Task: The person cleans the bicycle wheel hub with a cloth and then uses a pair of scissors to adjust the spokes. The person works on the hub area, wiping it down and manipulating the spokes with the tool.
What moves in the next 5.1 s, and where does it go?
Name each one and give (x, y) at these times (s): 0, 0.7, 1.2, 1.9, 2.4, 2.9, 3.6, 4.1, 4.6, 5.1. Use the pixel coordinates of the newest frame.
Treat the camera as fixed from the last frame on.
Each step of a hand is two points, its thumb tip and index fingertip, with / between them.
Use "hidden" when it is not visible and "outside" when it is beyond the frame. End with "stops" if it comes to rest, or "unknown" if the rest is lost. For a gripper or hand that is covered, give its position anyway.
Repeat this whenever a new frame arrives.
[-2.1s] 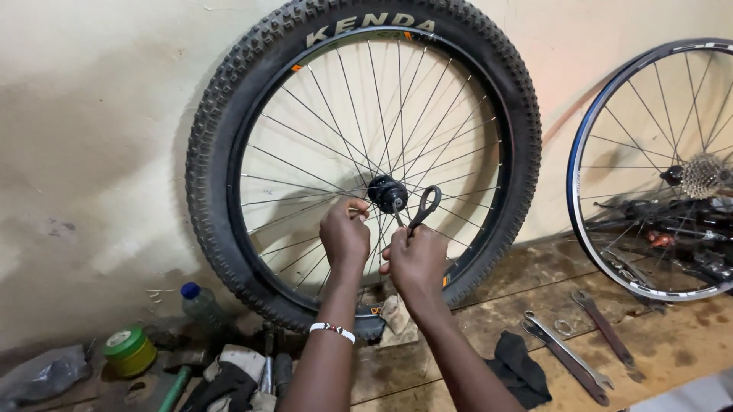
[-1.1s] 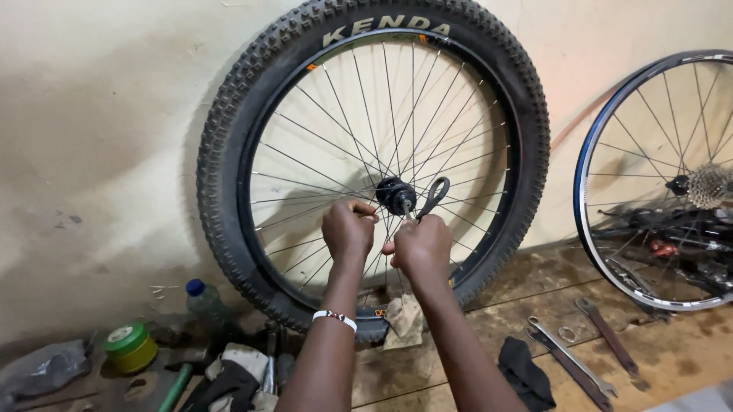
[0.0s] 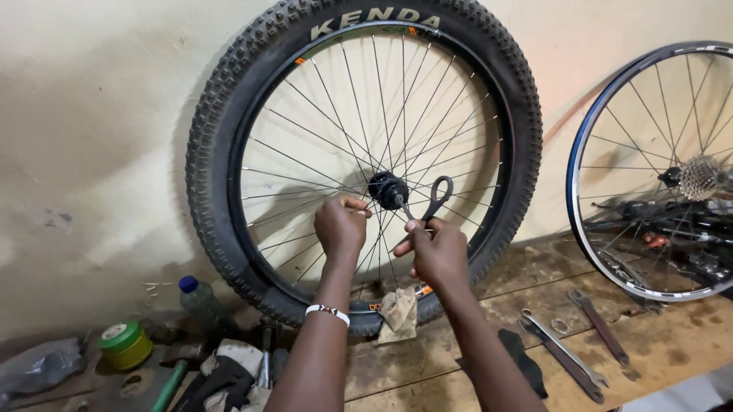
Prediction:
black-handled scissors: (429, 212) (414, 193) (390, 200) (379, 198) (378, 196) (380, 195) (384, 196) (395, 193) (394, 194) (400, 206)
left hand: (361, 216)/(367, 210) (362, 217)/(366, 209) (378, 204)/(378, 205) (364, 198)/(374, 207) (377, 205)/(377, 207) (377, 208)/(375, 207) (383, 208)/(380, 210) (397, 214)/(393, 211) (398, 207)/(397, 211) (389, 166)/(386, 159)
right hand: (412, 224)/(408, 231) (387, 228)/(382, 243) (355, 240)/(376, 233) (386, 216)/(386, 224) (403, 206)/(406, 198) (402, 198)/(407, 197) (403, 198)/(408, 198) (400, 201)/(408, 200) (400, 245)/(394, 229) (402, 229)/(396, 219)

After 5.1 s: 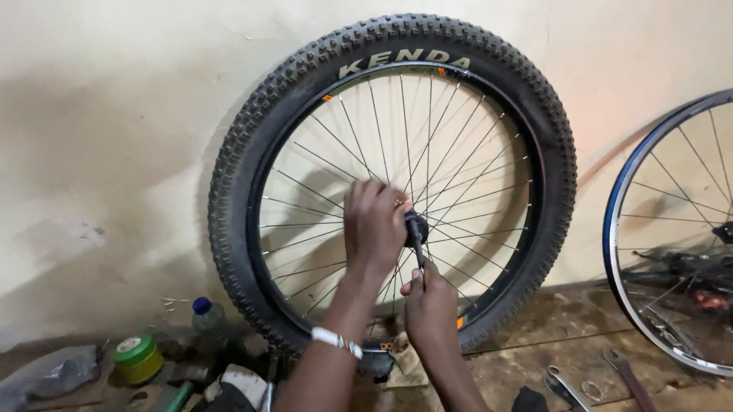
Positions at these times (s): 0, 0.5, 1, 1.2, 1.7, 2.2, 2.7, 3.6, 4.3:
black-handled scissors: (417, 246) (415, 253) (428, 258) (431, 259) (416, 256) (425, 259) (458, 270) (444, 227) (440, 228)
left hand: (408, 206)/(405, 198) (418, 227)/(419, 208) (424, 206)/(421, 207) (425, 206)/(422, 208) (426, 204)/(421, 205) (425, 210)/(418, 208) (427, 238)/(393, 225) (427, 243)/(415, 245) (426, 244)/(417, 241)
right hand: (418, 272)/(412, 259) (427, 293)/(421, 276) (425, 269)/(420, 258) (429, 269)/(417, 254) (398, 281)/(409, 270) (417, 272)/(407, 265) (454, 282)/(457, 276) (463, 242)/(454, 231) (463, 244)/(454, 231)

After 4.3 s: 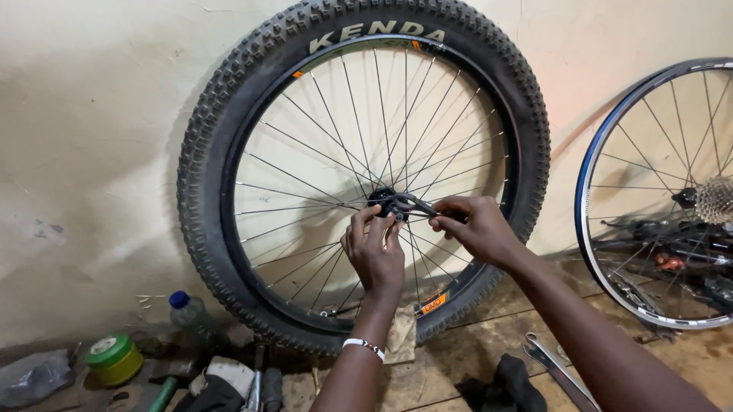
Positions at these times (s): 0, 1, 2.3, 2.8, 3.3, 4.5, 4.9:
black-handled scissors: (415, 206) (393, 211) (422, 236) (400, 302) (358, 320) (360, 238) (370, 240)
stained beige cloth: (401, 336) (401, 336) (401, 336) (401, 327) (401, 323) (380, 238) (398, 246)
left hand: (402, 223)/(393, 220) (393, 219)/(390, 226) (398, 227)/(380, 212) (391, 283)/(363, 280) (365, 310)/(359, 315) (370, 235)/(361, 200) (373, 241)/(364, 199)
right hand: (438, 221)/(429, 208) (426, 235)/(415, 224) (423, 248)/(421, 233) (400, 314)/(394, 310) (401, 350)/(403, 343) (407, 208)/(412, 222) (392, 234)/(409, 204)

